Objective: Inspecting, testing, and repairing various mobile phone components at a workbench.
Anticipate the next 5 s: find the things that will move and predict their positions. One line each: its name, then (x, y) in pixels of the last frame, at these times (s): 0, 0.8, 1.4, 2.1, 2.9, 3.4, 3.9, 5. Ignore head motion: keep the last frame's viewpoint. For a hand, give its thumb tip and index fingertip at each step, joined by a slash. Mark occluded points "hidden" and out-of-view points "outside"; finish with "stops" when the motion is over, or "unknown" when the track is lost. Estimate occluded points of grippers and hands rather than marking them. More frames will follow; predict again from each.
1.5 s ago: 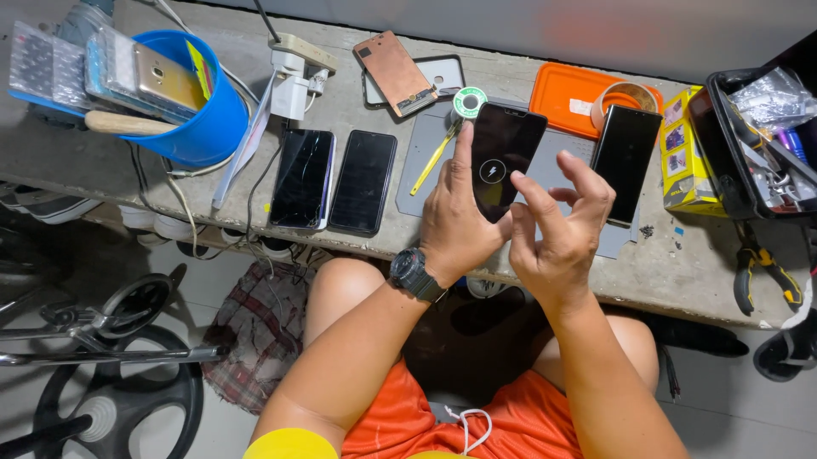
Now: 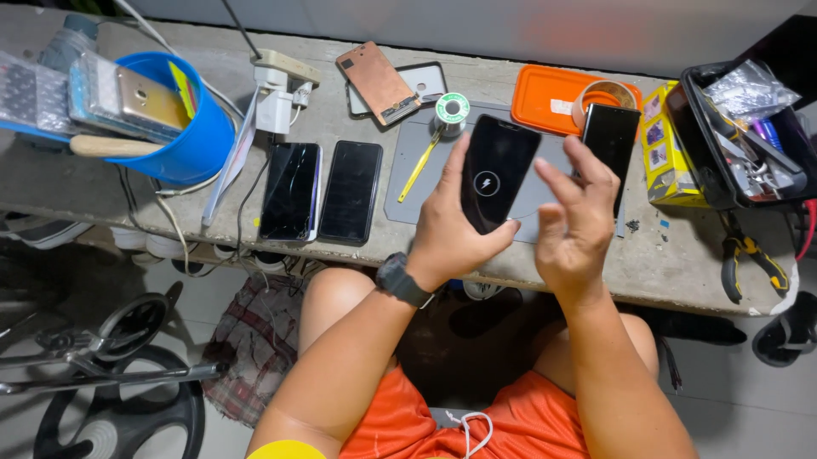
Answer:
black smartphone with charging icon: (495, 172) (501, 186) stops
left hand: (511, 226)/(464, 132) (506, 227)/(485, 143) (507, 230)/(490, 153) (513, 231)/(492, 155) (515, 234)/(492, 157) (512, 233)/(488, 155) (514, 231)/(487, 153) (520, 230)/(493, 150)
right hand: (543, 206)/(535, 163) (526, 205)/(519, 204) stops

